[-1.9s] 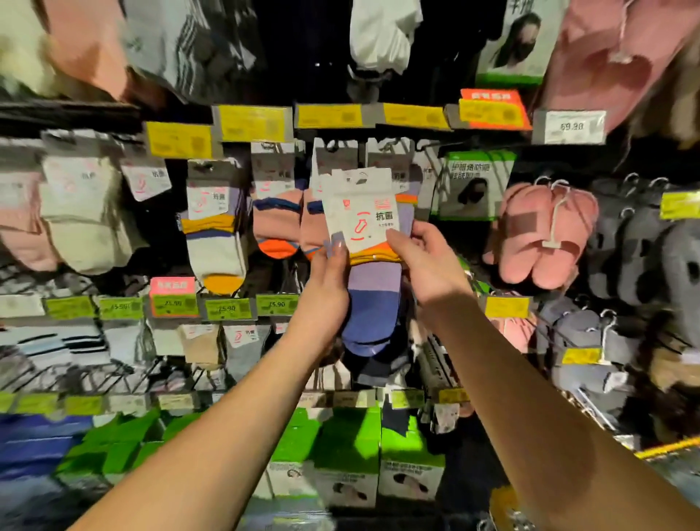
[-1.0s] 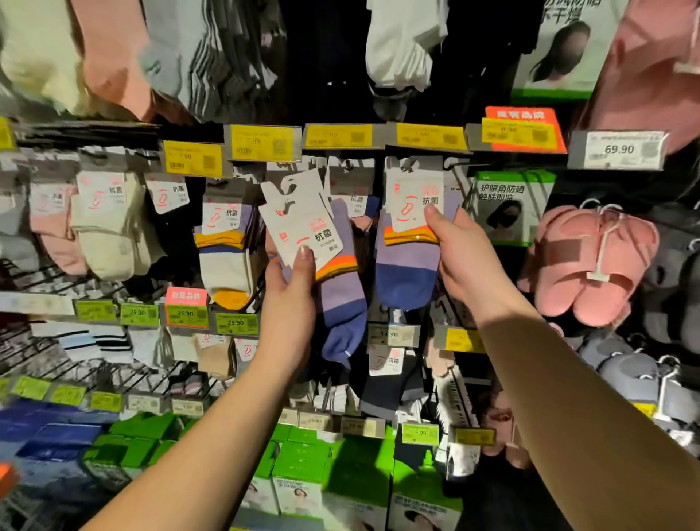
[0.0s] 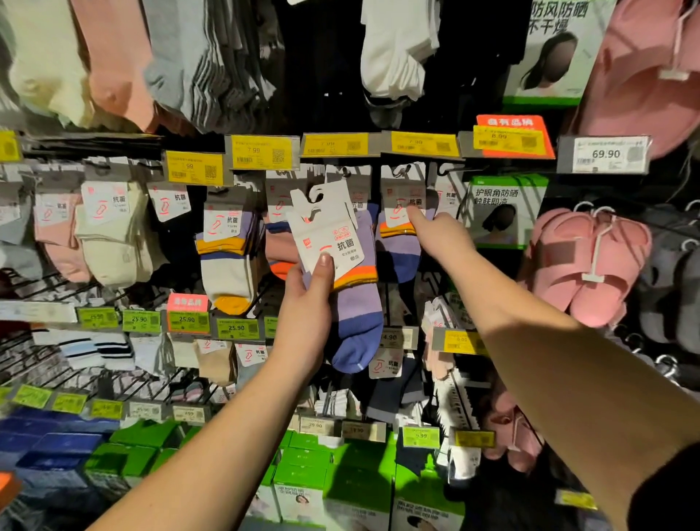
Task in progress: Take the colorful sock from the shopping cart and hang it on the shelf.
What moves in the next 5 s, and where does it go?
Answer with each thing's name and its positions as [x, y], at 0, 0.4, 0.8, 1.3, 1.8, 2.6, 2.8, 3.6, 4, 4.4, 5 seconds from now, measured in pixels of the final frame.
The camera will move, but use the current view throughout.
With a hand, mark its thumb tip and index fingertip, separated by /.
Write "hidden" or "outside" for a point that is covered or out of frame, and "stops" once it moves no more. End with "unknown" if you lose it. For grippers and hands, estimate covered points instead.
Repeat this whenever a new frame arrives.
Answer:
purple and navy socks with orange cuff: [346, 274] [349, 282] [356, 287] [408, 243] [407, 233] [400, 223] [400, 223] [400, 223] hidden hidden hidden
purple and navy socks with orange cuff: hidden hidden hidden [332, 259] [337, 260] [335, 273] [344, 276] [375, 280] [415, 239] [408, 232] [403, 228]
purple and navy socks with orange cuff: hidden hidden hidden hidden hidden hidden hidden [327, 255] [333, 273] [335, 279] [345, 279]
left hand: [324, 256]/[322, 256] [335, 261]/[326, 261] [340, 266]/[324, 261] [313, 254]/[315, 257] [317, 252]/[319, 255] [312, 263]/[312, 263] [326, 267]/[324, 261] [326, 267]/[329, 265] [310, 263]/[316, 265] [311, 269]/[318, 274] [327, 266]/[331, 272]
right hand: [411, 203]/[432, 223] [381, 250]/[376, 264] [363, 272]/[365, 261] [424, 214]/[425, 212] [419, 203]/[427, 219] [407, 239]/[400, 254] [374, 251]/[366, 260] [390, 271]/[386, 253] [432, 210]/[428, 208] [421, 207]/[428, 224] [414, 221]/[435, 241]

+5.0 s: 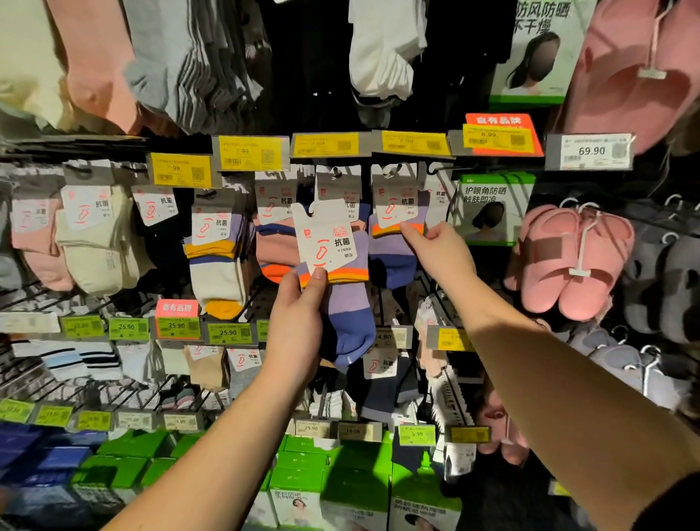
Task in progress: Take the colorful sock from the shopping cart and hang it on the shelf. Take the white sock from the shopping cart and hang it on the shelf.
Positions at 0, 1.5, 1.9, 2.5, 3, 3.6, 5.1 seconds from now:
purple and navy socks with orange cuff: [338, 280] [396, 235] [390, 235] stops
left hand: [320, 268]/[325, 273] [382, 257]/[383, 248] [376, 279]/[374, 263] [428, 391]/[434, 397] outside outside outside
right hand: [406, 220]/[427, 240] [405, 210]/[402, 216] [405, 210]/[421, 231] [477, 418]/[473, 426] outside outside outside

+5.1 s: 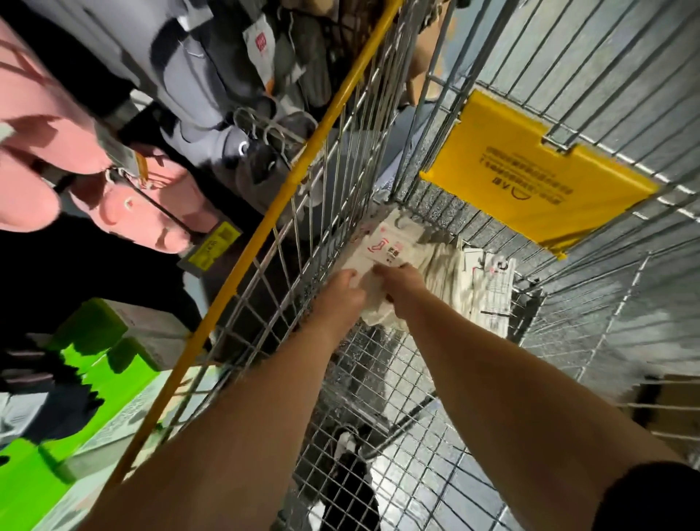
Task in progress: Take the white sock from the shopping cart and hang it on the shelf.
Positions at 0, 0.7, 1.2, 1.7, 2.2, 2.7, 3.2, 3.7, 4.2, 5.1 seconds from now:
white socks with card label: [377, 263] [356, 262] [371, 256] [420, 385] hidden hidden hidden hidden hidden hidden
left hand: [366, 289]/[365, 279] [343, 280]/[343, 274] [351, 272]/[358, 279] [394, 347]/[404, 344] unknown
right hand: [374, 268]/[381, 274] [349, 247]/[359, 263] [360, 260]/[367, 264] [405, 379]/[402, 327] unknown

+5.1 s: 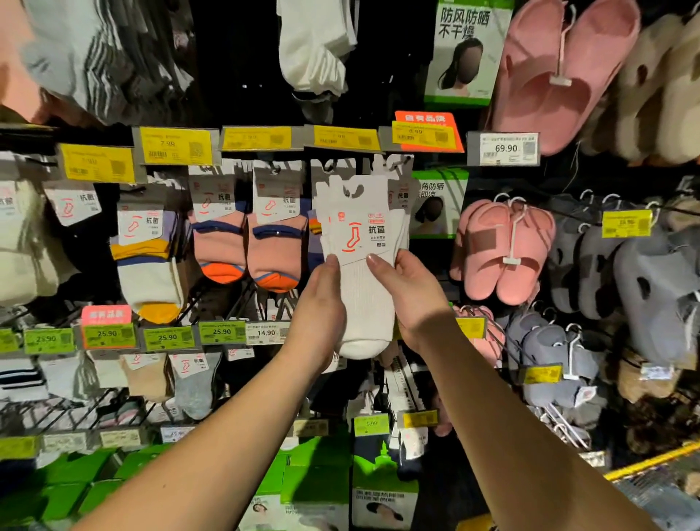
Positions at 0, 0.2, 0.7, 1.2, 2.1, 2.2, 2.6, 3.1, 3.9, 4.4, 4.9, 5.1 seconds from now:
white socks with card label: [363, 266] [369, 270] [400, 244] [409, 230] [391, 217] [390, 217] [399, 204] hidden hidden hidden hidden hidden
white socks with card label: hidden [324, 243] [328, 254] [329, 255] [334, 261] [335, 262] [364, 267] [402, 250] [398, 224] [391, 219] [388, 227] [388, 227]
left hand: [337, 253]/[356, 263] [340, 255]/[348, 252] [319, 252]/[328, 249] [319, 252]/[327, 245] [324, 253]/[332, 248] [325, 255]/[335, 250] [354, 261]/[360, 261] [399, 276]/[390, 276] [393, 266]/[387, 268] [383, 282]/[385, 288] [417, 393]/[417, 395] [462, 464]/[459, 467]
right hand: [368, 263]/[364, 255] [376, 261]/[369, 251] [410, 230]/[401, 221] [414, 213]/[407, 210] [398, 212]/[400, 237] [400, 221]/[408, 245] [395, 249]/[375, 257] [410, 231]/[398, 227] [400, 195]/[407, 218] [399, 215]/[408, 236] [462, 420]/[468, 427] outside

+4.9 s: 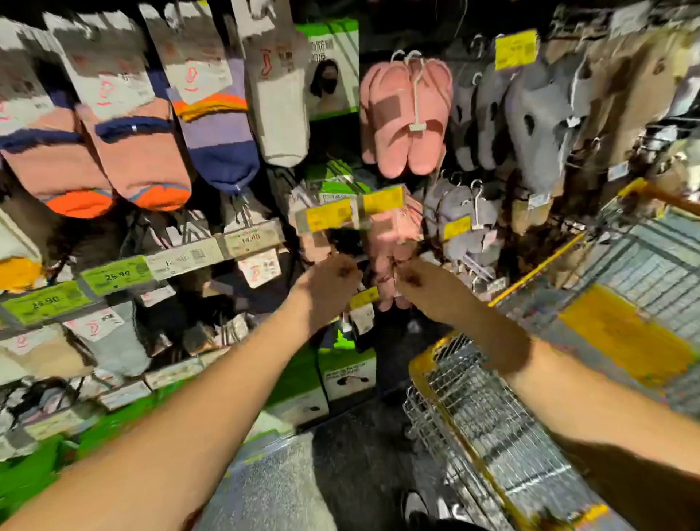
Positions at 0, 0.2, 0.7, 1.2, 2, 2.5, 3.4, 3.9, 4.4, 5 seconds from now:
white socks with card label: hidden hidden hidden [526, 355] [522, 347] [526, 349] [579, 293] [533, 186] [388, 174] [317, 113]
white socks with card label: hidden hidden hidden hidden hidden hidden hidden hidden [338, 151] [246, 158]
left hand: [355, 271]/[356, 274] [406, 318]/[405, 322] [506, 366]/[501, 373] [518, 373]/[511, 376] [511, 357]/[512, 369] [526, 358]/[520, 363] [581, 296]/[596, 298] [489, 154]/[507, 171] [367, 143]/[361, 169] [237, 153]/[222, 149]
right hand: [400, 282]/[406, 287] [456, 366]/[455, 358] [536, 411]/[533, 421] [542, 375]/[546, 377] [516, 353]/[527, 372] [522, 366]/[531, 377] [579, 305]/[616, 289] [539, 180]/[527, 188] [408, 171]/[396, 163] [332, 111]/[318, 114]

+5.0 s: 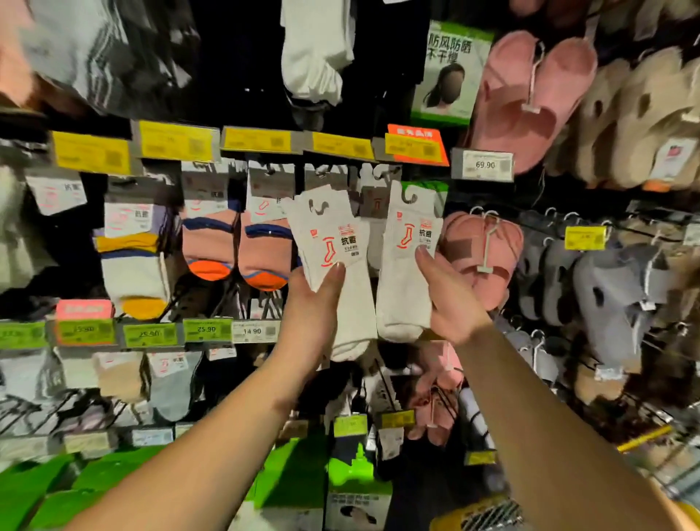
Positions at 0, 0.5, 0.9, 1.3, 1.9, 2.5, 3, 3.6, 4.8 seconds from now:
white socks with card label: [407, 263] [396, 233] [388, 225] [382, 221] [394, 206] [394, 206] hidden hidden hidden
white socks with card label: [340, 272] [329, 261] [330, 257] [333, 271] [352, 281] [370, 282] [401, 235] [387, 226] [388, 215]
white socks with card label: hidden hidden hidden hidden hidden [321, 266] [325, 261] [329, 251] [345, 264]
left hand: [336, 267]/[324, 261] [326, 252]/[313, 246] [331, 245]/[319, 242] [332, 260]/[323, 257] [324, 256]/[337, 267] [322, 264]/[322, 257] [314, 252]/[314, 247] [319, 242]/[318, 242] [338, 257]/[334, 254]
right hand: [414, 252]/[402, 249] [398, 217]/[390, 219] [391, 210]/[394, 234] [394, 222]/[406, 237] [362, 274]/[361, 277] [381, 272]/[372, 264] [417, 211]/[410, 210] [397, 214]/[395, 242] [369, 252]/[367, 257]

